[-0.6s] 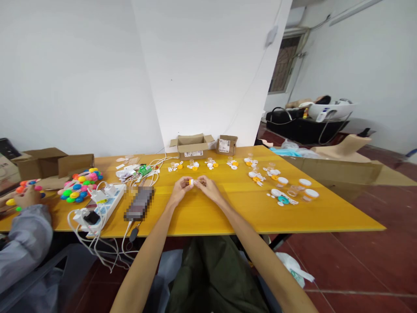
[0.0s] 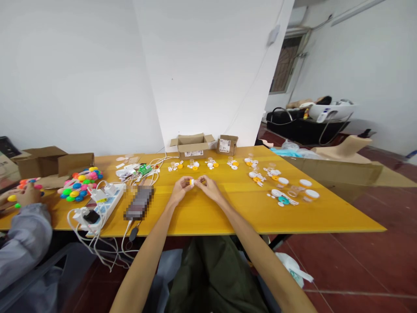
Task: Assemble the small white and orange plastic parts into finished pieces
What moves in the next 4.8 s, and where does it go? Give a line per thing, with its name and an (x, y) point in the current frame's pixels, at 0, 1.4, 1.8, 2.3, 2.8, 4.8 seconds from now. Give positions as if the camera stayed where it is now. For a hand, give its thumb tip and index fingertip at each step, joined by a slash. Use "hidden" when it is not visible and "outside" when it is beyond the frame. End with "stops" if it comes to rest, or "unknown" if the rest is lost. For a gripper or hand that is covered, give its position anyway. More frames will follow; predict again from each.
assembled white and orange piece with clear cup: (192, 183) (194, 182) (192, 182) (193, 182) (193, 182) (166, 176)
right hand: (194, 180)/(197, 185) (194, 180)/(197, 188) (193, 180)/(197, 187) (193, 180)/(196, 189) (192, 182)/(196, 187) (181, 170)/(180, 165)

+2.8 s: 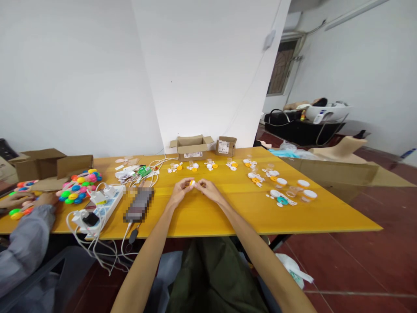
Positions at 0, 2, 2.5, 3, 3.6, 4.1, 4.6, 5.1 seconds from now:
assembled white and orange piece with clear cup: (193, 183) (166, 177) stops
orange plastic disc: (175, 170) hidden hidden hidden hidden hidden hidden (197, 186)
left hand: (194, 186)/(193, 180) (191, 187)/(190, 177) (198, 193)/(200, 183) (199, 194)/(202, 184) (199, 194)/(203, 186) (185, 182)/(187, 180) (187, 188)/(189, 185) (190, 194)/(195, 190)
right hand: (192, 183)/(196, 189) (180, 172)/(179, 167) (170, 168)/(174, 165) (164, 172)/(171, 167) (168, 173)/(169, 173) (175, 186)/(176, 184) (189, 204)/(188, 195) (195, 197)/(195, 194)

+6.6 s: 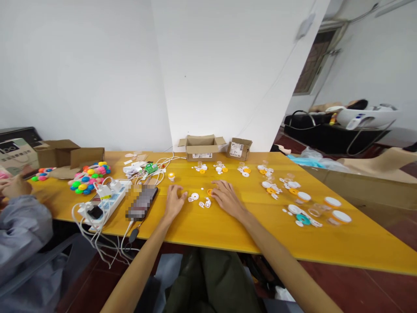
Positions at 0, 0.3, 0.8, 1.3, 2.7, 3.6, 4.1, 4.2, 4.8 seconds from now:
white plastic disc: (194, 197) (194, 197) (194, 197) (195, 197) hidden (193, 192) (196, 194) (197, 196) (202, 203)
small white slotted plastic part: (208, 204) (208, 204) (207, 205) (210, 202) (218, 199) hidden hidden hidden hidden
left hand: (185, 194)/(184, 191) (179, 187)/(175, 184) (178, 183)/(176, 180) (196, 198)/(194, 197) (203, 206)/(202, 205) (190, 187)/(190, 188) (198, 196)/(197, 194) (200, 198)/(199, 195) (205, 209)/(205, 203)
right hand: (212, 194)/(209, 197) (217, 188)/(213, 190) (207, 201)/(206, 200) (209, 200)/(211, 203) (217, 191)/(216, 194) (201, 201)/(202, 203) (217, 190)/(214, 193) stops

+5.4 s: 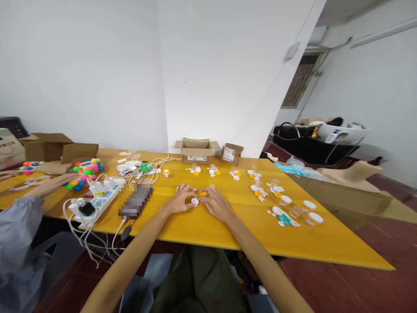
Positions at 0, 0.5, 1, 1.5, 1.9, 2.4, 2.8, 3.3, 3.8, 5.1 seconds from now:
left hand: (197, 206)/(199, 201) (188, 194)/(198, 189) (189, 194)/(198, 192) (191, 196)/(202, 193) (191, 195)/(196, 198) (192, 192)/(196, 194) (191, 193)/(193, 194) (194, 200)/(195, 200) (193, 201)/(195, 203) (196, 205)/(197, 198)

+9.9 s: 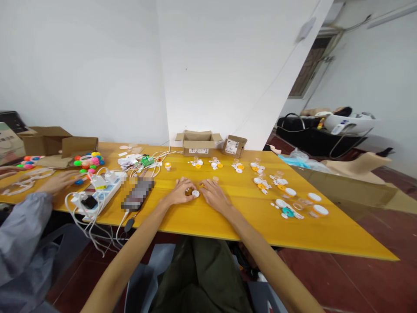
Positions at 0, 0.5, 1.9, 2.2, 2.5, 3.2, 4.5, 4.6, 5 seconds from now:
right hand: (201, 191)/(195, 194) (198, 192)/(194, 195) (200, 192)/(195, 194) (198, 192)/(197, 196) (198, 193)/(197, 197) (198, 192)/(197, 196) (207, 187)/(203, 190) stops

